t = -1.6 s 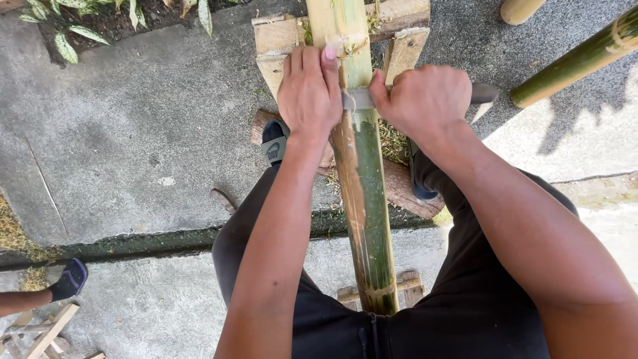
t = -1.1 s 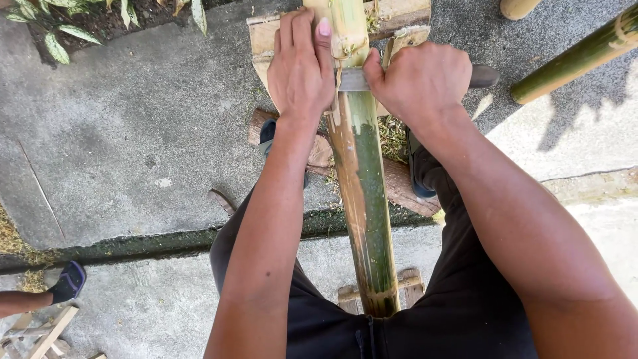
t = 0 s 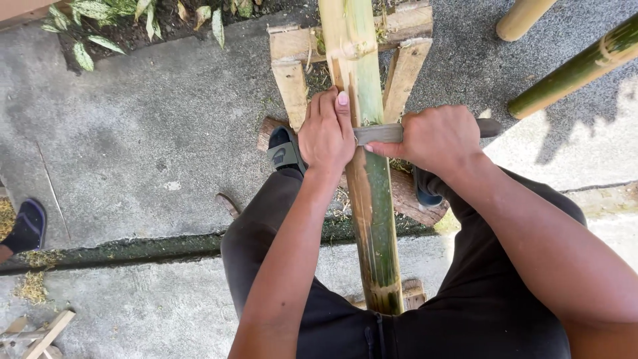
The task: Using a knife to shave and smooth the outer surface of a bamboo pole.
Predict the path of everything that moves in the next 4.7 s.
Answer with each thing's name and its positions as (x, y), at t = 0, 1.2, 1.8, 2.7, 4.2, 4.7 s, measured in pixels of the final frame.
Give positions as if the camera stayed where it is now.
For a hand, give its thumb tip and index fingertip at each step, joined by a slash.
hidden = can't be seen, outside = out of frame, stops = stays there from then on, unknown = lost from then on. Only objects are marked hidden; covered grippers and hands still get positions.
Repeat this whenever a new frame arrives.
long knife with dark handle: (409, 132) (408, 94) (407, 92) (389, 45) (408, 74) (405, 63)
left hand: (341, 95)/(336, 90) (335, 47)/(328, 27) (335, 44)/(330, 36) unknown
right hand: (370, 154)/(425, 142) (364, 115)/(423, 113) (362, 113)/(421, 112) (369, 43)/(404, 78) (366, 91)/(420, 87) (367, 76)/(417, 83)

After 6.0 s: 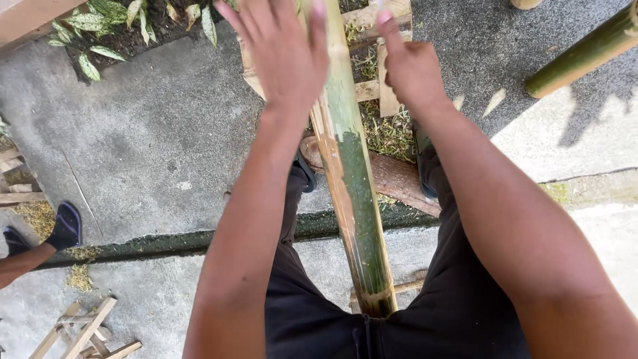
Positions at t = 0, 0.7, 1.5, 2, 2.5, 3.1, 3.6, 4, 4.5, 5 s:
long knife with dark handle: (393, 35) (366, 99) (386, 115) (389, 121) (367, 88) (386, 146) (378, 97) (388, 146) (378, 98) (378, 154)
right hand: (380, 20)/(395, 75) (358, 114)/(403, 117) (347, 139)/(403, 130) (353, 139)/(408, 132) (344, 92)/(384, 111) (349, 168)/(403, 157) (340, 113)/(389, 110) (353, 166)/(404, 156) (336, 115)/(390, 114) (341, 180)/(396, 164)

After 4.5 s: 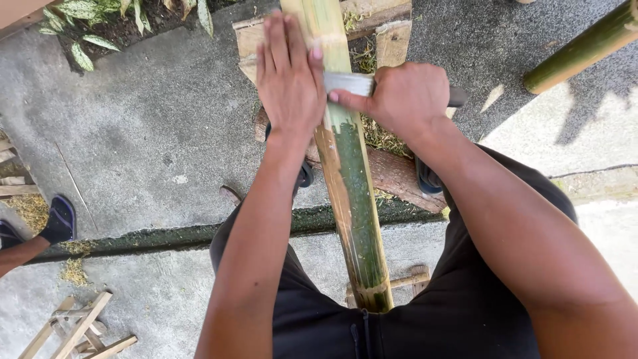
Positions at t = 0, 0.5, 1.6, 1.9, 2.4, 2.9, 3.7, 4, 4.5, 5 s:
long knife with dark handle: (375, 86) (375, 143) (372, 108) (368, 93) (366, 57) (368, 58) (366, 81) (353, 21) (420, 11) (412, 3)
left hand: (310, 47)/(284, 18) (313, 136)/(301, 118) (305, 77)/(306, 90) (302, 61)/(293, 53) (304, 27)/(285, 16) (297, 26)/(276, 13) (298, 57)/(270, 34) unknown
right hand: (333, 103)/(387, 102) (337, 170)/(393, 153) (331, 132)/(397, 128) (332, 118)/(398, 114) (329, 88)/(393, 85) (330, 90)/(394, 88) (326, 106)/(388, 102) (350, 38)/(389, 81) (431, 5)/(420, 67) (408, 15)/(417, 56)

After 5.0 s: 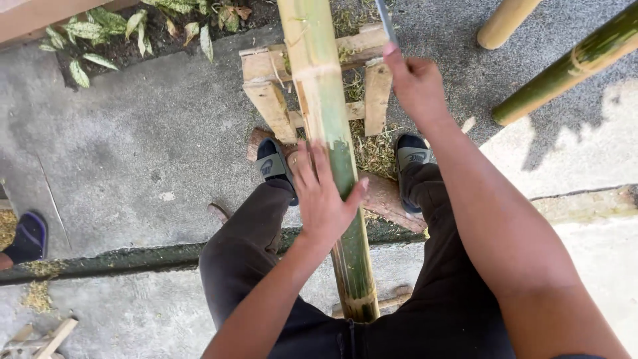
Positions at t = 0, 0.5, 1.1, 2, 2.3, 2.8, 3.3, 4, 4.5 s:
long knife with dark handle: (393, 42) (403, 88) (412, 186) (347, 150) (334, 127) (337, 121) (335, 121) (340, 159) (337, 178)
left hand: (372, 186)/(343, 156) (374, 187)/(310, 154) (397, 279)/(376, 224) (348, 155)/(315, 155) (369, 116)/(337, 129) (361, 110)/(335, 128) (362, 113)/(335, 131) (362, 147)/(339, 162) (361, 171)/(337, 186)
right hand: (389, 51)/(397, 85) (389, 110)/(387, 136) (387, 197)/(386, 206) (381, 120)/(388, 139) (370, 101)/(369, 124) (371, 100)/(370, 125) (367, 104)/(366, 125) (369, 136)/(369, 155) (368, 160)/(370, 176)

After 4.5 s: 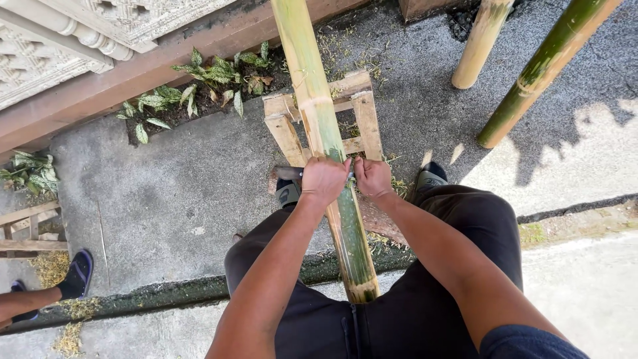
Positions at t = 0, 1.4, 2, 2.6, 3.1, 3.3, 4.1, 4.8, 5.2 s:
long knife with dark handle: (332, 174) (334, 230) (314, 132) (311, 133) (310, 150) (312, 168) (313, 170) (313, 171) (314, 180)
left hand: (349, 164)/(332, 179) (348, 218)/(333, 232) (333, 123)/(317, 136) (332, 122)/(315, 136) (327, 134)/(314, 151) (329, 151)/(314, 165) (330, 153)/(315, 167) (331, 153)/(315, 169) (331, 160)/(317, 175)
right hand: (356, 158)/(361, 174) (356, 212)/(363, 229) (337, 117)/(336, 133) (334, 117)/(333, 130) (331, 129)/(332, 143) (332, 147)/(335, 161) (334, 149)/(337, 164) (333, 149)/(334, 164) (334, 157)/(336, 171)

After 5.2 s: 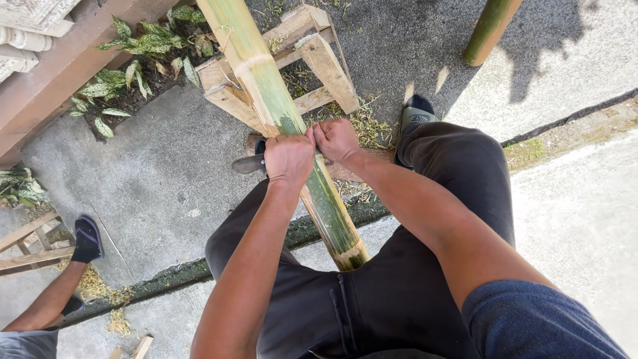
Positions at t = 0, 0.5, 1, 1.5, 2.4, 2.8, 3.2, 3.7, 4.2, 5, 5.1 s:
long knife with dark handle: (296, 155) (304, 178) (318, 201) (277, 112) (284, 99) (286, 104) (293, 120) (302, 145) (305, 153) (320, 191) (323, 197)
left hand: (309, 128)/(297, 149) (317, 155)/(305, 173) (333, 186)/(320, 202) (296, 98)/(276, 119) (300, 85)/(287, 103) (301, 91)/(288, 108) (308, 105)/(296, 124) (318, 129)/(305, 146) (320, 138)/(305, 156) (331, 176)/(318, 190) (334, 182)/(321, 196)
right hand: (313, 123)/(319, 137) (321, 148)/(328, 160) (335, 172)/(336, 179) (301, 91)/(307, 108) (308, 82)/(313, 99) (309, 87)/(314, 103) (314, 101)/(319, 116) (323, 124)/(328, 139) (325, 133)/(330, 147) (338, 169)/(343, 181) (340, 177)/(344, 186)

